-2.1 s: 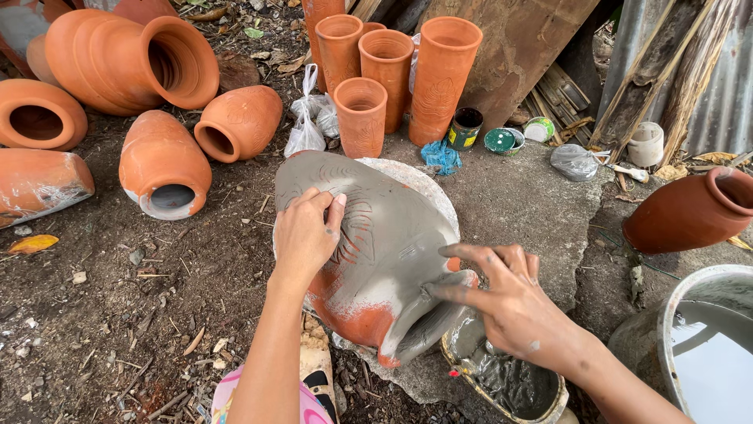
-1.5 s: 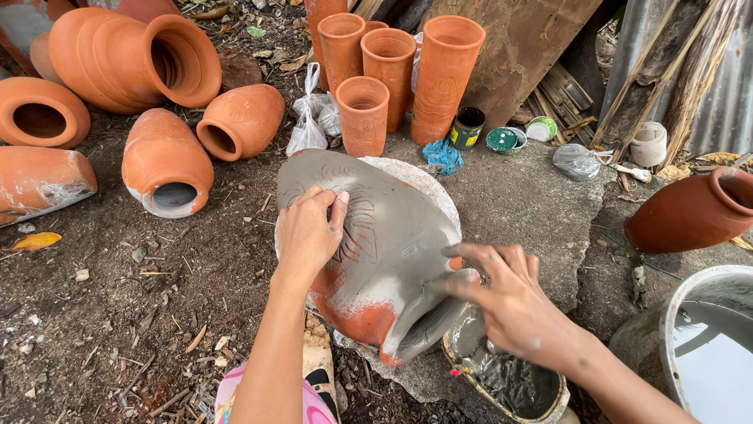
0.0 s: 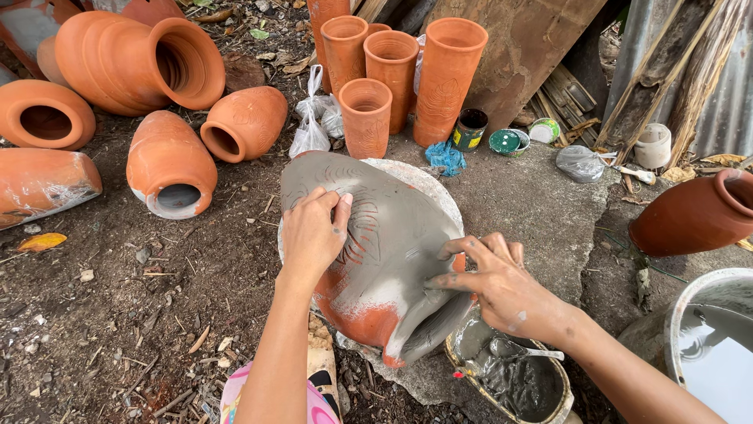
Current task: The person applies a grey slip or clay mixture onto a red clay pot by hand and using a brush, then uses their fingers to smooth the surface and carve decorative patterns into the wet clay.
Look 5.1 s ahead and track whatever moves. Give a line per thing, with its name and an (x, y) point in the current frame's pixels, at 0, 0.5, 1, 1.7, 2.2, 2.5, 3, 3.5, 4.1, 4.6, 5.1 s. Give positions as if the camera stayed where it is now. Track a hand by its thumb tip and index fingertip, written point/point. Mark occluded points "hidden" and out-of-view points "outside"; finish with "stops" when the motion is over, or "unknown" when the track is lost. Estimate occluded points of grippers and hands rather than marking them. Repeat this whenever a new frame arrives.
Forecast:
carved red clay pot coated with grey slip: (378, 251) (380, 252) (377, 251) (379, 250) (382, 257) (377, 248) (374, 237) (375, 235) (378, 243) (377, 250) (377, 255)
right hand: (489, 299)/(431, 284) (482, 293)/(425, 284) (488, 286)/(438, 272) (488, 286)/(424, 281) (497, 297)/(445, 280) (492, 295)/(434, 298) (478, 287)/(430, 301) (481, 289)/(444, 286) (513, 285)/(466, 276) (464, 310)/(443, 289) (486, 310)/(446, 276)

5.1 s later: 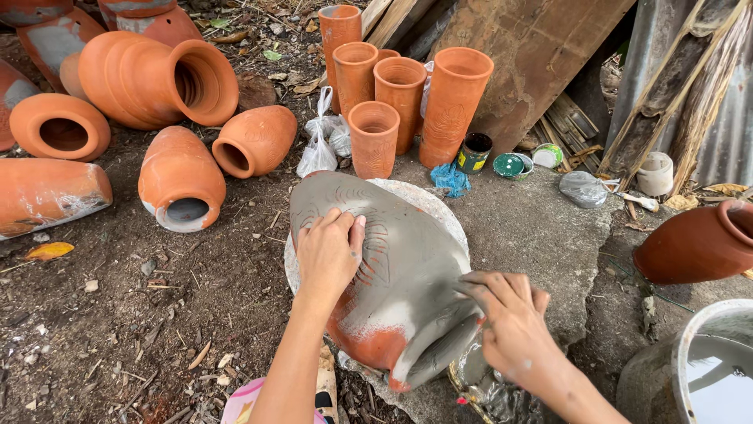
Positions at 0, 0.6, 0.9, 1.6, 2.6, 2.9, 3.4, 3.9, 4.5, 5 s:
right hand: (492, 332)/(452, 296) (459, 376)/(435, 338) (477, 363)/(457, 300) (477, 378)/(493, 319) (471, 368)/(451, 310) (488, 374)/(458, 328) (483, 376)/(443, 339) (475, 357)/(439, 323) (559, 370)/(543, 347) outside/(514, 415)

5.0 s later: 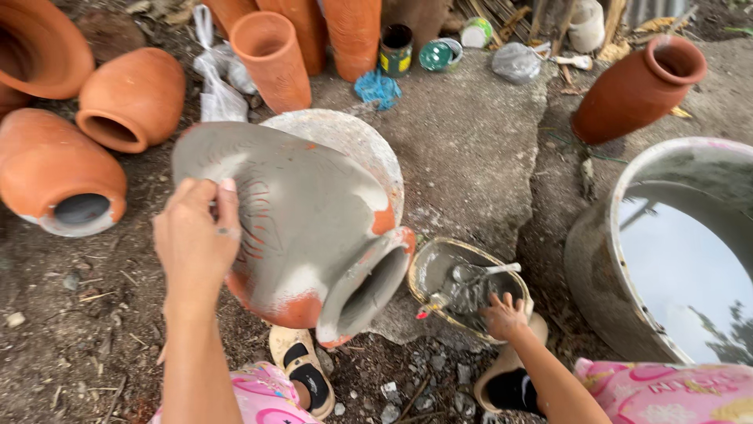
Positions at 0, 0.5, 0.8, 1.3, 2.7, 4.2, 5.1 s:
carved red clay pot coated with grey slip: (292, 225) (287, 227) (283, 235) stops
left hand: (227, 181)/(220, 202) (222, 177)/(219, 196) (222, 179)/(219, 197) (223, 181)/(222, 195) (228, 180)/(227, 191) stops
right hand: (496, 321)/(477, 314) (458, 281)/(426, 252) (407, 294)/(363, 248) (426, 278)/(365, 259) (403, 301)/(339, 289) (361, 288)/(366, 236) (344, 345)/(342, 278)

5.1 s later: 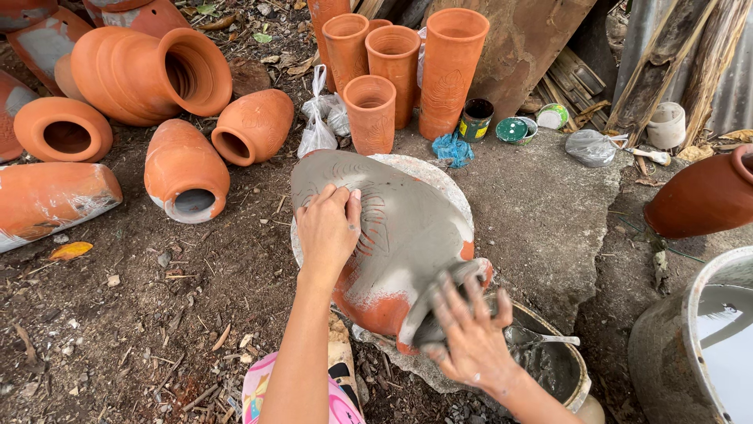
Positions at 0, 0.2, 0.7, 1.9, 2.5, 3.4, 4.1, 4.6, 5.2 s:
carved red clay pot coated with grey slip: (386, 246) (386, 245) (386, 248) (388, 249) (387, 248) (387, 247) (391, 245) (394, 240) (396, 234)
right hand: (422, 350)/(430, 290) (407, 384)/(404, 328) (413, 369)/(414, 318) (428, 318)/(426, 280) (444, 307)/(446, 267) (409, 383)/(397, 336) (440, 396)/(436, 358) (550, 347)/(548, 336) (562, 381)/(557, 383)

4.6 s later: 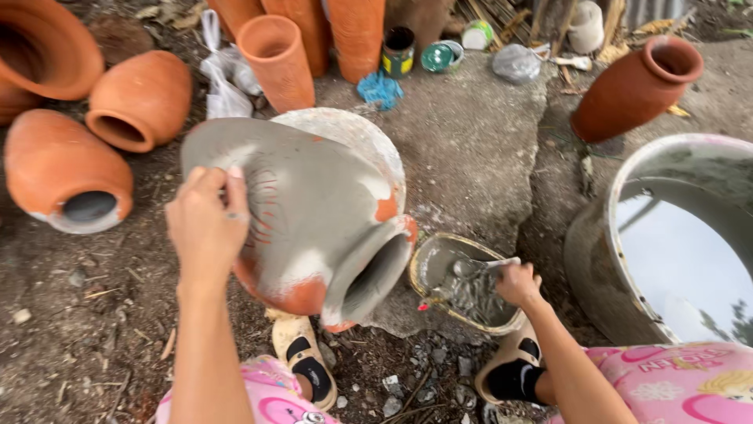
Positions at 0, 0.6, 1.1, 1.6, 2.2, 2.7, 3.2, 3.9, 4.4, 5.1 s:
left hand: (236, 170)/(229, 191) (237, 167)/(229, 189) (240, 165)/(235, 186) stops
right hand: (496, 280)/(494, 269) (512, 307)/(508, 308) (485, 307)/(490, 300) (432, 306)/(385, 275) (430, 313)/(385, 284) (420, 317)/(377, 289) (408, 307)/(371, 279) (411, 311)/(380, 281) (410, 292)/(385, 273) (421, 321)/(375, 282)

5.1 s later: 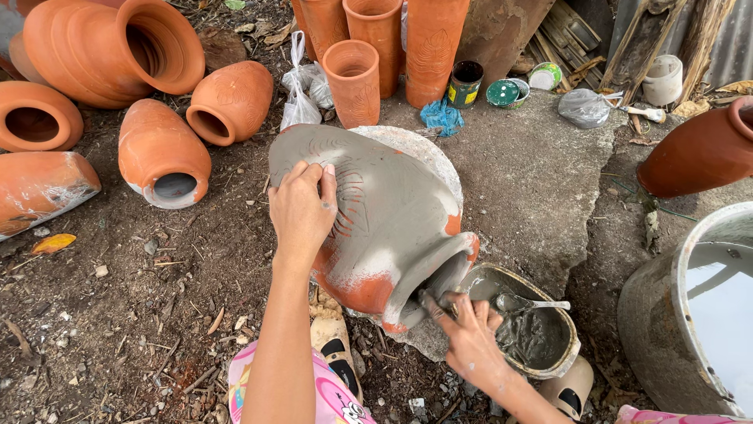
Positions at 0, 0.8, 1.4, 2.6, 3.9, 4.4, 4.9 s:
right hand: (465, 345)/(425, 298) (446, 346)/(411, 304) (432, 325)/(415, 312) (421, 281)/(411, 263) (481, 311)/(446, 278) (443, 348)/(445, 302) (460, 357)/(457, 309)

